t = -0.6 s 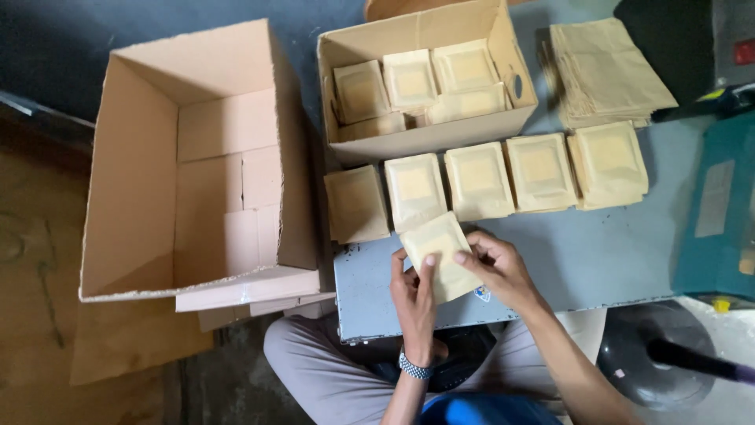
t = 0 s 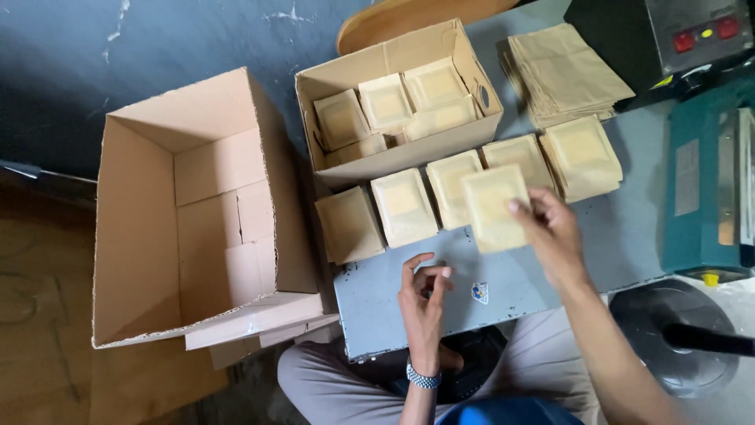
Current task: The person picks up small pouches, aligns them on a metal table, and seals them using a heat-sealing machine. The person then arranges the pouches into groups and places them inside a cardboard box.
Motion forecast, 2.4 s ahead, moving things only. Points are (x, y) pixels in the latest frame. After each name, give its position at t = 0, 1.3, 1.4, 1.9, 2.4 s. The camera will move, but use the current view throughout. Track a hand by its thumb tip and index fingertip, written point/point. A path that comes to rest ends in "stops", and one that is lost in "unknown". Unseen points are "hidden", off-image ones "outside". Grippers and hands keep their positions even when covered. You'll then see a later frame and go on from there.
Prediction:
small tan paper pouch: (497, 209) (584, 151) (584, 149) (574, 149) (574, 149)
right hand: (509, 207)/(513, 195) (599, 147)/(623, 150) (587, 150)/(605, 141) (560, 161)/(568, 131) (559, 161)/(569, 131)

